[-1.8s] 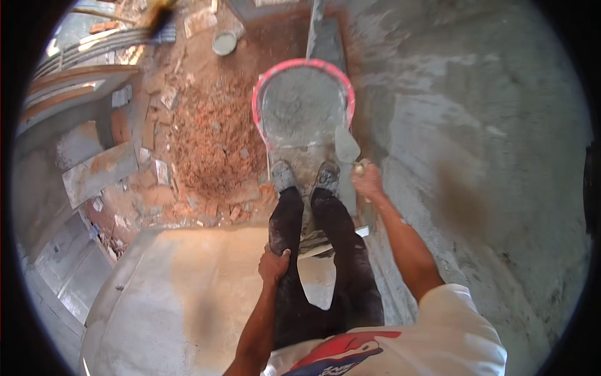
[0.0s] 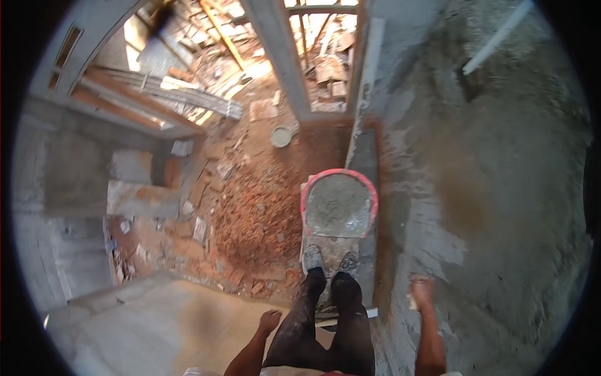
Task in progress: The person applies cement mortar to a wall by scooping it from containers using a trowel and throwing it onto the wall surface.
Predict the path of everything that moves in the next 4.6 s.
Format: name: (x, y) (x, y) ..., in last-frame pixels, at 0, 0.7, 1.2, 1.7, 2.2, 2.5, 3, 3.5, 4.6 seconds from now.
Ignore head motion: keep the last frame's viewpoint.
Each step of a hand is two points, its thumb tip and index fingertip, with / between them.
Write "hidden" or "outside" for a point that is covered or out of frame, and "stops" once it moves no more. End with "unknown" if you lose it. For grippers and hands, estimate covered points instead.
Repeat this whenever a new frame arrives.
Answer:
steel masonry trowel with wooden handle: (413, 293) (336, 210) (371, 179) hidden (398, 205) (350, 234) (374, 203) (473, 277) (350, 205)
left hand: (282, 317)/(278, 313) (307, 305)/(297, 308) (292, 290)/(290, 289) (268, 292)/(271, 293) (302, 302)/(296, 300) (305, 304)/(294, 305) (306, 292)/(297, 295) (277, 252)/(280, 255) (306, 301)/(295, 301)
right hand: (413, 276)/(419, 274) (335, 222)/(341, 225) (381, 211)/(392, 208) unknown

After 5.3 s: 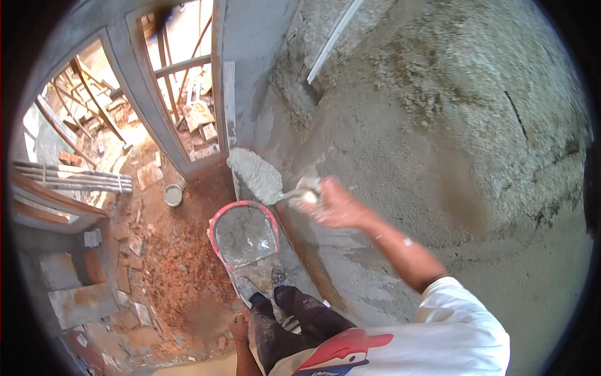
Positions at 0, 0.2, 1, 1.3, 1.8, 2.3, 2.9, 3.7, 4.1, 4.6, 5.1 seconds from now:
steel masonry trowel with wooden handle: (269, 185) (353, 123) (372, 85) (392, 44) (450, 121) (284, 243) (263, 231) (265, 207) (275, 243) (254, 242) (261, 228)
left hand: (242, 317)/(242, 318) (237, 327)/(239, 329) (241, 363)/(242, 361) (248, 355)/(251, 354) (220, 335)/(224, 333) (259, 327)/(248, 329) (258, 324)/(248, 328) (254, 321)/(247, 327) stops
right hand: (296, 204)/(300, 201) (385, 128)/(372, 131) (380, 82)/(388, 87) (409, 51)/(408, 46) (447, 115)/(439, 120) (289, 254)/(295, 252) (268, 239)/(270, 233) (264, 221)/(267, 221) (274, 247)/(277, 244) (253, 245)/(258, 246) (264, 243)/(269, 246)

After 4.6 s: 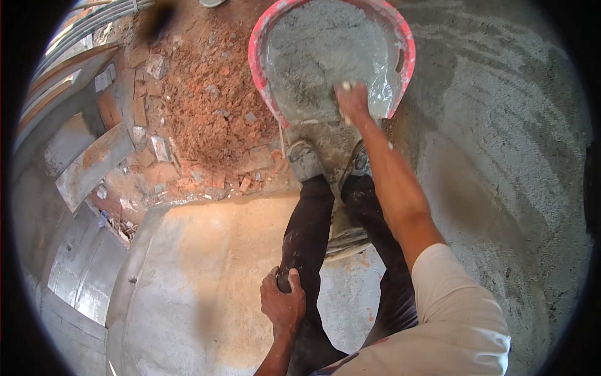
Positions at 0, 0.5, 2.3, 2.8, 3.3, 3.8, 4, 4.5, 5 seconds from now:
steel masonry trowel with wooden handle: (340, 81) (399, 82) (311, 78) hidden hidden (388, 199) (347, 125) (382, 99) hidden
left hand: (293, 274)/(276, 272) (295, 258)/(277, 256) (293, 287)/(275, 283) (258, 256)/(251, 243) (188, 235)/(194, 233) (271, 271)/(258, 261) (297, 279)/(276, 271) (297, 267)/(277, 262) (237, 232)/(243, 244)
right hand: (337, 89)/(345, 91) (391, 127)/(397, 137) (315, 100)/(324, 105) unknown

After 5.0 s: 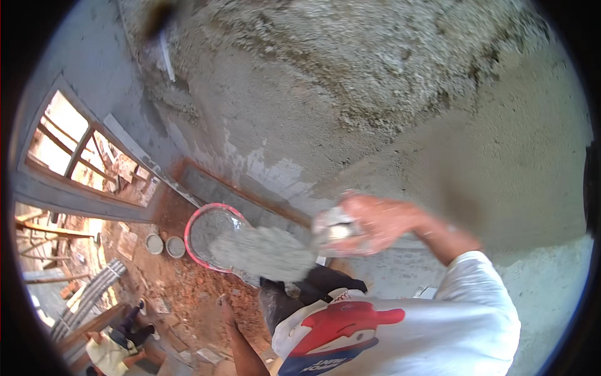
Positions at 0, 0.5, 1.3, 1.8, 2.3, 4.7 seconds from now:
steel masonry trowel with wooden handle: (286, 249) (485, 122) (367, 210) (335, 229) (255, 258) (280, 226)
left hand: (221, 294)/(228, 298) (228, 315)/(231, 314) (264, 363)/(265, 362) (269, 348)/(272, 346) (278, 308)/(272, 316) (284, 336)/(285, 338)
right hand: (333, 252)/(322, 239) (502, 131)/(493, 130) (346, 282)/(356, 285) (339, 235)/(344, 230) (258, 267)/(263, 263) (288, 231)/(291, 227)

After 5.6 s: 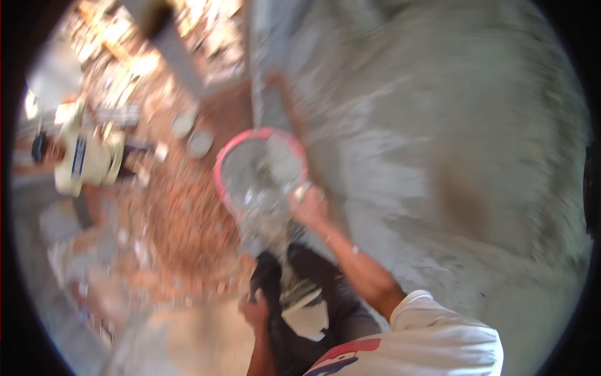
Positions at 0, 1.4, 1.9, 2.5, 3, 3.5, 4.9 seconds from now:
steel masonry trowel with wooden handle: (289, 172) (318, 246) (309, 235) (317, 181) (291, 145) (290, 157) (295, 202)
left hand: (259, 293)/(246, 297) (258, 298)/(247, 299) (273, 288)/(259, 293) (270, 297)/(255, 298) (262, 300)/(250, 302) (265, 298)/(253, 300) (265, 293)/(253, 296)
right hand: (292, 194)/(300, 198) (325, 262)/(328, 260) (320, 250)/(321, 248) (316, 197)/(321, 193) (296, 155)/(302, 147) (294, 169)/(296, 163) (290, 211)/(292, 211)

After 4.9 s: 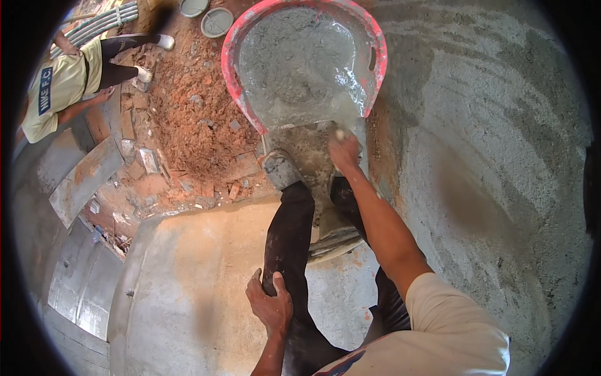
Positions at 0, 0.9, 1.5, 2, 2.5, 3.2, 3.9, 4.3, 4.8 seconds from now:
steel masonry trowel with wooden handle: (342, 118) (303, 79) hidden hidden hidden (378, 214) (323, 121) (262, 80) (266, 88)
left hand: (277, 275)/(259, 271) (276, 276)/(258, 273) (211, 229)/(210, 230) (139, 267)/(141, 253) (235, 295)/(234, 287) (288, 267)/(260, 257) (284, 272)/(264, 266) (277, 282)/(259, 274) (283, 280)/(266, 272)
right hand: (331, 131)/(333, 130) (307, 115)/(321, 118) unknown

